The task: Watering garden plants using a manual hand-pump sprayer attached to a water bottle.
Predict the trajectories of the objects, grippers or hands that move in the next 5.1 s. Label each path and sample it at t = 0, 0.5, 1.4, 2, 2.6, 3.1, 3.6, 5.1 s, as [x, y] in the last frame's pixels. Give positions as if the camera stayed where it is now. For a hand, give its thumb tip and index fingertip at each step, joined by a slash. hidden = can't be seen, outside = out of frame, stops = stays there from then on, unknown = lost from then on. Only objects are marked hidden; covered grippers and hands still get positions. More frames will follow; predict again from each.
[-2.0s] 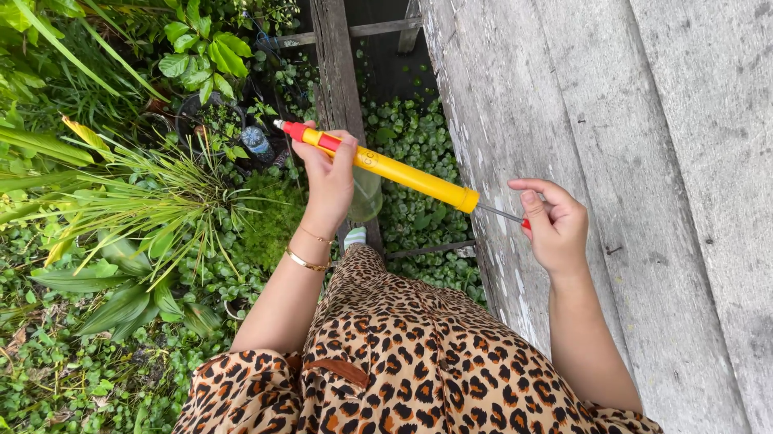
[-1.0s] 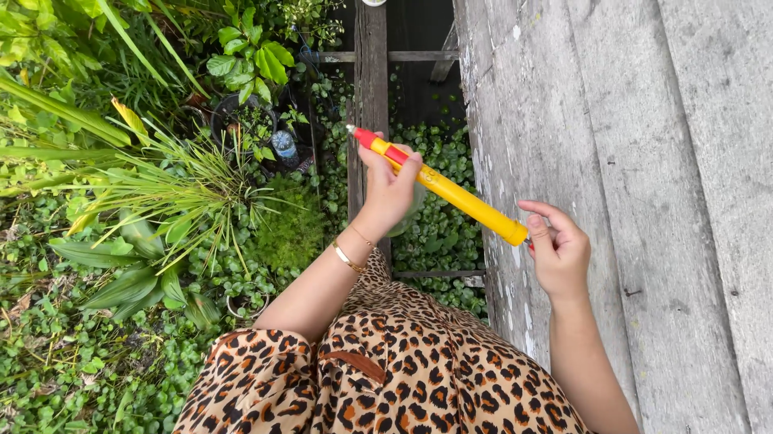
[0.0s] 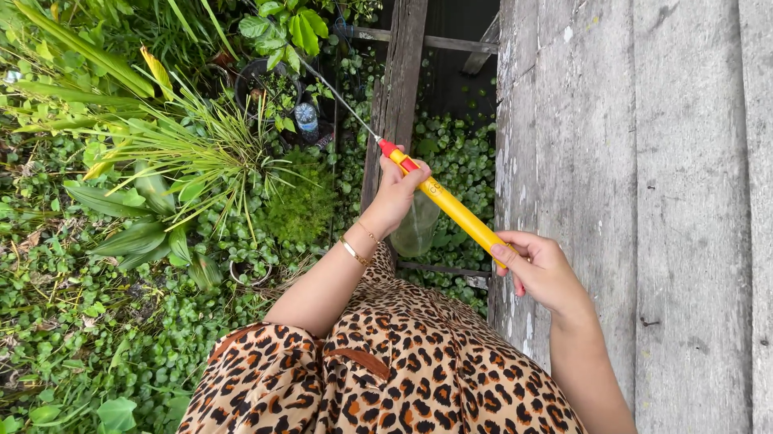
yellow hand-pump sprayer with bottle: [442, 199] [440, 197] [416, 193] [390, 196] [419, 186] [415, 187] [430, 181] [423, 157]
left hand: [426, 169]/[409, 151] [425, 171]/[408, 152] [401, 168]/[385, 152] [370, 172]/[352, 159] [399, 158]/[378, 137] [397, 158]/[377, 138] [415, 151]/[399, 135] [407, 131]/[390, 118]
right hand: [497, 249]/[490, 238] [488, 244]/[484, 236] [462, 233]/[458, 227] [439, 228]/[433, 224] [471, 231]/[466, 222] [464, 232]/[458, 226] [474, 222]/[469, 217] [459, 188]/[456, 186]

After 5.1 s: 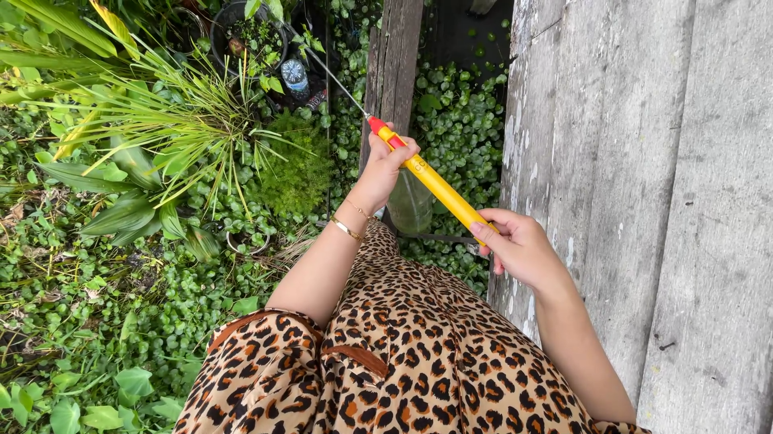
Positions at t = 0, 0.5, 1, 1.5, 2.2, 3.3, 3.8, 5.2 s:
yellow hand-pump sprayer with bottle: [432, 181] [436, 195] [439, 210] [460, 210] [497, 233] [495, 250] [493, 250] [493, 238]
left hand: [414, 147]/[394, 124] [419, 162]/[400, 137] [421, 175]/[403, 149] [445, 171]/[437, 149] [489, 194]/[475, 166] [488, 213]/[472, 182] [484, 213]/[471, 187] [483, 201]/[468, 172]
right hand: [475, 227]/[470, 218] [480, 245]/[474, 237] [483, 262]/[477, 252] [504, 276]/[497, 259] [536, 307]/[527, 292] [533, 317]/[528, 300] [530, 314]/[525, 302] [530, 302]/[523, 289]

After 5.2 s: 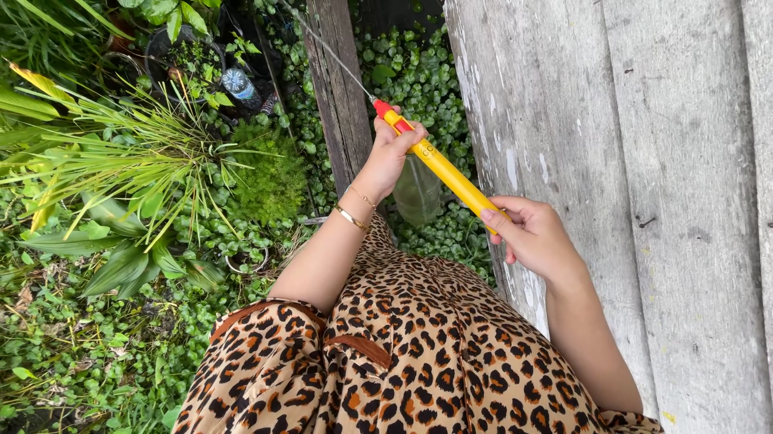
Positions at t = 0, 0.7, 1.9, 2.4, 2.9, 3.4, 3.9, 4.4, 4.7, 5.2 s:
yellow hand-pump sprayer with bottle: [438, 164] [432, 144] [408, 79] [382, 20] [391, 66] [423, 130] [432, 148] [420, 123] [406, 81] [376, 2]
left hand: [418, 131]/[400, 109] [413, 110]/[394, 88] [387, 45]/[368, 25] outside [372, 34]/[354, 18] [405, 101]/[390, 86] [414, 119]/[397, 103] [399, 91]/[381, 72] [386, 46]/[367, 25] outside
right hand: [487, 214]/[481, 205] [483, 197]/[476, 188] [456, 123]/[450, 120] [431, 63]/[429, 63] [443, 109]/[439, 105] [473, 174]/[469, 168] [478, 193]/[474, 187] [471, 170]/[467, 161] [461, 130]/[455, 124] [430, 52]/[428, 51]

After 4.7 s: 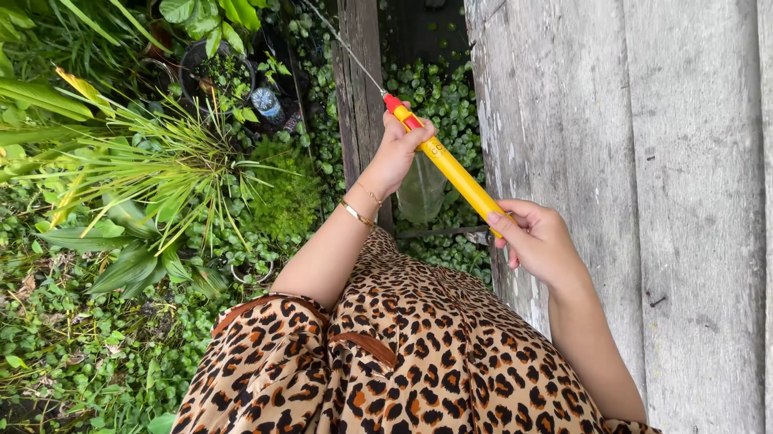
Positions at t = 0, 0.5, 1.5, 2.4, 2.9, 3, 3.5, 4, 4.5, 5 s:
yellow hand-pump sprayer with bottle: [444, 163] [426, 94] [390, 68] [245, 65] [229, 1] outside outside [304, 42] [260, 32] outside
left hand: [429, 128]/[412, 104] [411, 53]/[393, 33] [370, 28]/[352, 11] [205, 40]/[187, 37] outside outside outside [278, 12]/[259, 5] [214, 4]/outside outside
right hand: [493, 218]/[487, 208] [474, 150]/[470, 143] [438, 120]/[435, 116] [307, 80]/[307, 82] [290, 6]/[289, 12] outside/[299, 4] [341, 10]/[342, 16] [353, 71]/[353, 78] [329, 46]/[327, 50] outside

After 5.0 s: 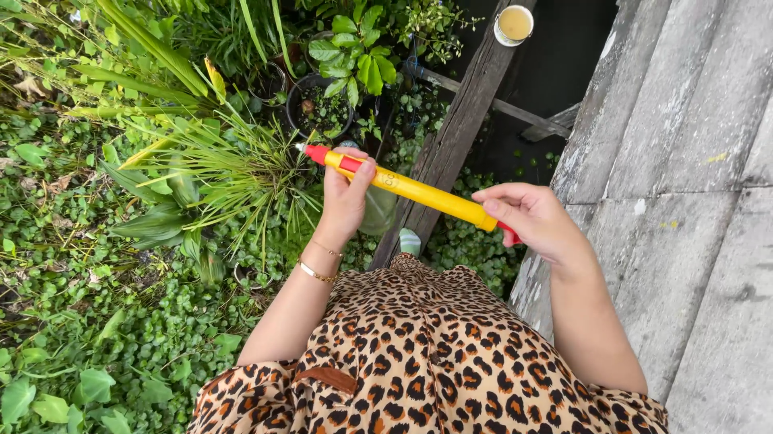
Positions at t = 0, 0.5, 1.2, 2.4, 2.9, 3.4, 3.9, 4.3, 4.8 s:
yellow hand-pump sprayer with bottle: [405, 187] [376, 138] [261, 244] outside [157, 408] [210, 333] [260, 312] [269, 306] [262, 303]
left hand: [370, 164]/[363, 156] [330, 139]/[316, 135] [210, 278]/[204, 281] outside [112, 433]/[105, 432] [171, 341]/[158, 337] [220, 307]/[213, 301] [229, 298]/[221, 294] [218, 299]/[210, 293]
right hand: [487, 204]/[477, 198] [516, 73]/[515, 82] [342, 104]/[348, 110] [182, 373]/[192, 371] [211, 331]/[219, 331] [294, 272]/[297, 277] [342, 284]/[343, 285] [360, 279]/[360, 282] [373, 266]/[373, 267]

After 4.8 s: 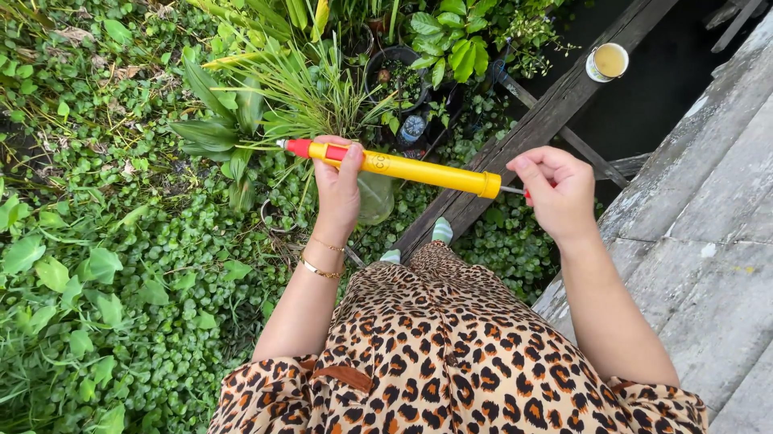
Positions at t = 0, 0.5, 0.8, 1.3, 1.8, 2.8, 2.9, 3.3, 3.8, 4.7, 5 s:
yellow hand-pump sprayer with bottle: [394, 166] [399, 169] [397, 167] [395, 167] [397, 164] [417, 167] stops
left hand: [355, 148]/[347, 142] [367, 150]/[356, 144] [362, 147]/[354, 142] [363, 146]/[356, 140] [360, 144]/[354, 140] [382, 146]/[376, 143] [380, 144]/[374, 141] [391, 143]/[380, 137] [382, 138]/[374, 135] [387, 145]/[380, 142] [379, 141]/[370, 136]
right hand: [517, 161]/[512, 165] [495, 171]/[489, 176] [501, 167]/[496, 171] [488, 174]/[482, 177] [511, 167]/[505, 173] [512, 167]/[506, 170] [527, 165]/[520, 169] [521, 170]/[515, 175] [552, 164]/[544, 170] [528, 173]/[520, 179] [555, 168]/[548, 173]

